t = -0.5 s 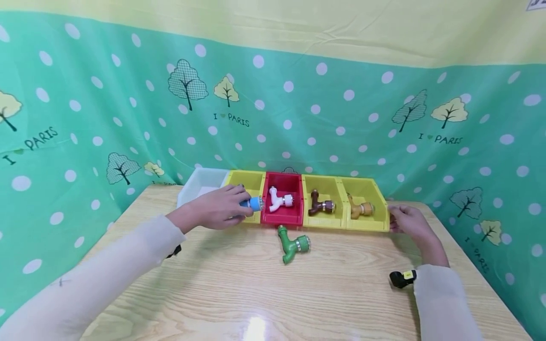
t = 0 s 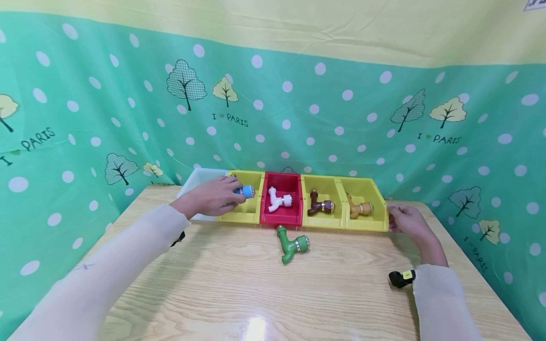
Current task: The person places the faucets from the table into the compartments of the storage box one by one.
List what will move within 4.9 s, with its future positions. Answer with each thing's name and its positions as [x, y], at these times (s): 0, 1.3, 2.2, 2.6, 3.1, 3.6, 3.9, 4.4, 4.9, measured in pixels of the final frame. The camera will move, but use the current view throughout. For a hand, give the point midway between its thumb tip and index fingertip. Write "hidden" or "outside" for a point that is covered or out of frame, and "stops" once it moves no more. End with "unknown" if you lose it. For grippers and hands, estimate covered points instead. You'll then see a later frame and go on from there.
left hand: [235, 206] [243, 206] [244, 208] [244, 202] [255, 209] [277, 235] [290, 254] [296, 264] [298, 263]

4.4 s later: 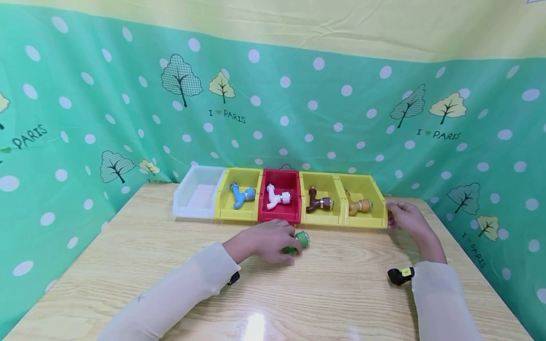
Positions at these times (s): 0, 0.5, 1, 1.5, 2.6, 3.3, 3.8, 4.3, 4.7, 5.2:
green plastic faucet: [293, 242] [294, 243] [295, 237] [284, 223] [223, 188] [200, 184] [203, 189] stops
left hand: [294, 262] [296, 261] [293, 255] [278, 240] [215, 202] [192, 198] [195, 201] [200, 203] stops

